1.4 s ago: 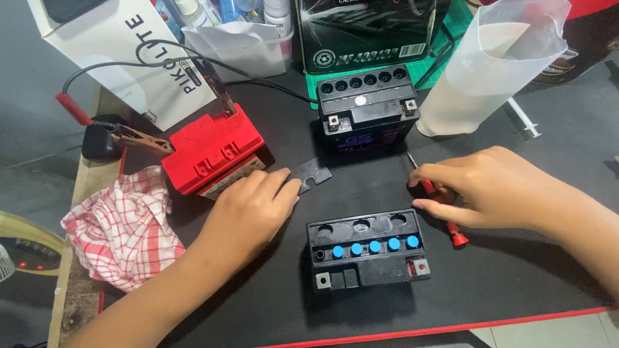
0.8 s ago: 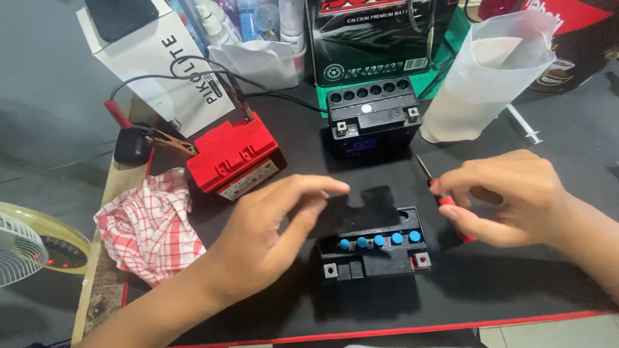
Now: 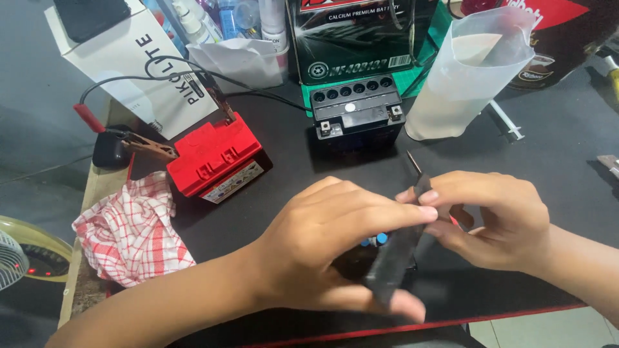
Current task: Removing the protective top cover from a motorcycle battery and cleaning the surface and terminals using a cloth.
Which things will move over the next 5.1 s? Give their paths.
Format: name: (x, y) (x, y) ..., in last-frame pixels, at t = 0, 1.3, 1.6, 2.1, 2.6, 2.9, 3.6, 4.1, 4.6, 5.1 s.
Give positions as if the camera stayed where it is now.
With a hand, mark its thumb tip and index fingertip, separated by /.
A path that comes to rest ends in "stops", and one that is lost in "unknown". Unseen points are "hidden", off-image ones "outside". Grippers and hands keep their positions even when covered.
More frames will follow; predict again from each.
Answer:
flat black plastic battery cover: (400, 242) (354, 228) (354, 228) (358, 231) stops
small red-handled screwdriver: (440, 198) (440, 198) (440, 198) (445, 193) (444, 198) (435, 181) (433, 205) (427, 208) (449, 206) (466, 241)
left hand: (416, 319)/(424, 220) (323, 245)/(333, 225) (325, 249)/(334, 227) (320, 291)/(320, 244) (316, 285)/(321, 244) (330, 260)/(330, 216) (331, 284)/(336, 233) (332, 283)/(336, 234) (340, 291)/(354, 239) (346, 276)/(354, 238)
right hand: (429, 227)/(427, 200) (416, 236)/(384, 230) (423, 227)/(385, 231) (446, 196)/(458, 195) (462, 201)/(431, 190) (441, 189)/(431, 178) (440, 203)/(412, 194) (443, 210)/(403, 204) (454, 206)/(421, 197) (454, 254)/(479, 247)

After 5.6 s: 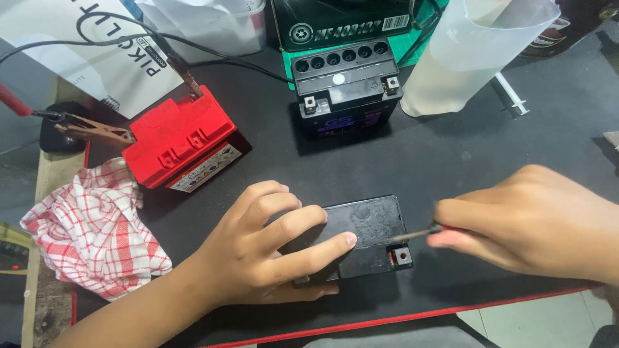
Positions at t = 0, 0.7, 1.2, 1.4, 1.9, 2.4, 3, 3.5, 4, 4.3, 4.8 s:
small red-handled screwdriver: (457, 228) (462, 202) (449, 199) (452, 199) (453, 218) (451, 222) (435, 217) (374, 197) (458, 185) (435, 195) (430, 197)
left hand: (338, 286)/(348, 242) (354, 309)/(374, 244) (358, 309)/(371, 243) (360, 312)/(371, 244) (359, 307)/(373, 242) (351, 311)/(365, 242) (303, 326)/(295, 254) (298, 330)/(285, 256) (306, 330)/(287, 258) (306, 329)/(290, 256) (323, 323)/(293, 260)
right hand: (441, 242)/(479, 232) (445, 218)/(440, 201) (465, 211)/(403, 199) (476, 208)/(409, 197) (470, 225)/(412, 218) (463, 228)/(403, 224) (449, 218)/(391, 215) (417, 203)/(329, 202) (463, 193)/(397, 177) (455, 198)/(383, 190) (449, 209)/(385, 193)

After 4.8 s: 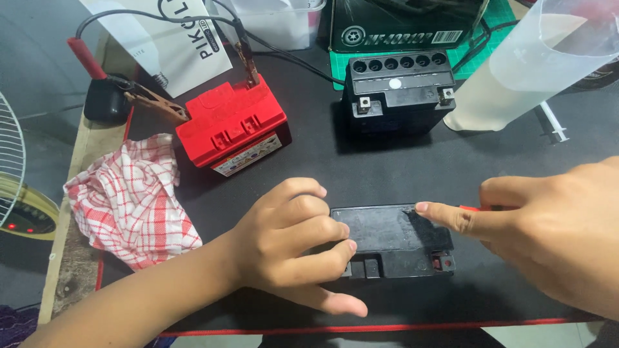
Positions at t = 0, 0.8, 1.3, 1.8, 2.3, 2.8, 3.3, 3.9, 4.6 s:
small red-handled screwdriver: (470, 210) (489, 241) (491, 221) (483, 211) (480, 216) (502, 218) (492, 215) (496, 219) (500, 224)
left hand: (369, 317)/(343, 252) (378, 303)/(388, 248) (389, 306)/(406, 242) (388, 309)/(405, 244) (398, 311)/(407, 244) (396, 311)/(408, 245) (406, 321)/(431, 237) (424, 336)/(425, 243) (422, 337)/(423, 246)
right hand: (487, 223)/(423, 200) (506, 256)/(444, 230) (497, 234)/(444, 203) (492, 226)/(440, 200) (506, 241)/(446, 208) (513, 226)/(451, 202) (540, 258)/(458, 203) (514, 225)/(448, 207) (561, 253)/(457, 212)

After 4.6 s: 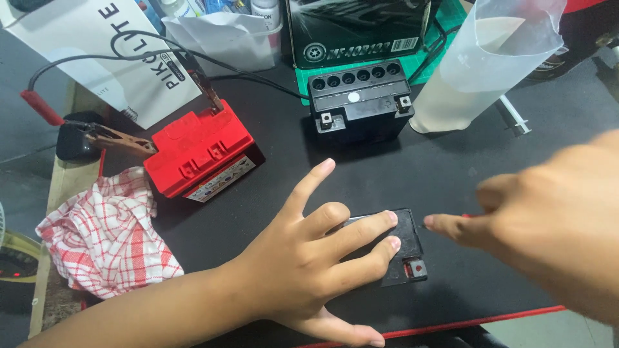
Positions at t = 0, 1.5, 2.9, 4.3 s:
small red-handled screwdriver: (470, 217) (409, 222) (464, 226) (462, 183)
left hand: (388, 344)/(386, 252) (300, 308)/(294, 242) (307, 306)/(297, 239) (316, 307)/(314, 216)
right hand: (530, 240)/(429, 211) (433, 241)/(364, 218) (483, 220)/(424, 226) (456, 185)/(439, 163)

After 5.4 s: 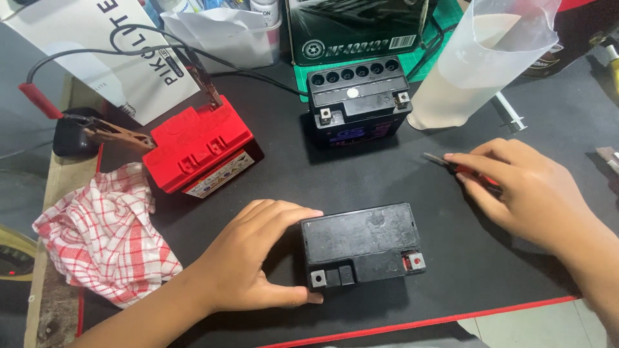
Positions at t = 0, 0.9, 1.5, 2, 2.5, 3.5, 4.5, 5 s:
flat black plastic battery cover: (361, 233) (361, 233) (363, 211) (377, 165) (377, 130) (377, 136) stops
black motorcycle battery with blue cell caps: (364, 248) (364, 248) (365, 225) (379, 179) (379, 144) (379, 155) stops
small red-handled screwdriver: (472, 174) (493, 172) stops
left hand: (318, 303)/(318, 217) (303, 345)/(299, 231) (378, 206)/(347, 187) (370, 321)/(320, 175) (370, 269)/(314, 150) (352, 309)/(327, 287) (351, 289)/(338, 267) (351, 286)/(343, 258)
right hand: (466, 177)/(449, 160) (397, 276)/(389, 212) (431, 203)/(422, 219) (467, 260)/(420, 168) (460, 210)/(420, 138) (406, 336)/(358, 258) (406, 340)/(351, 252) (401, 332)/(351, 251)

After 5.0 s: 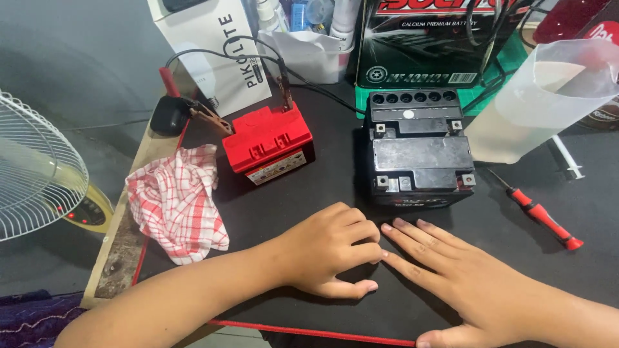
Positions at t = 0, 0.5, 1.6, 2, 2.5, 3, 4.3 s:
left hand: (376, 284)/(372, 258) (376, 285)/(369, 259) (377, 287)/(369, 258) (377, 288)/(370, 260) (380, 271)/(375, 251) (395, 131)/(406, 126) (398, 279)/(401, 282)
right hand: (416, 347)/(381, 254) (416, 345)/(383, 255) (416, 345)/(381, 255) (416, 344)/(380, 256) (441, 291)/(425, 266) (462, 222)/(476, 157) (541, 258)/(540, 235)

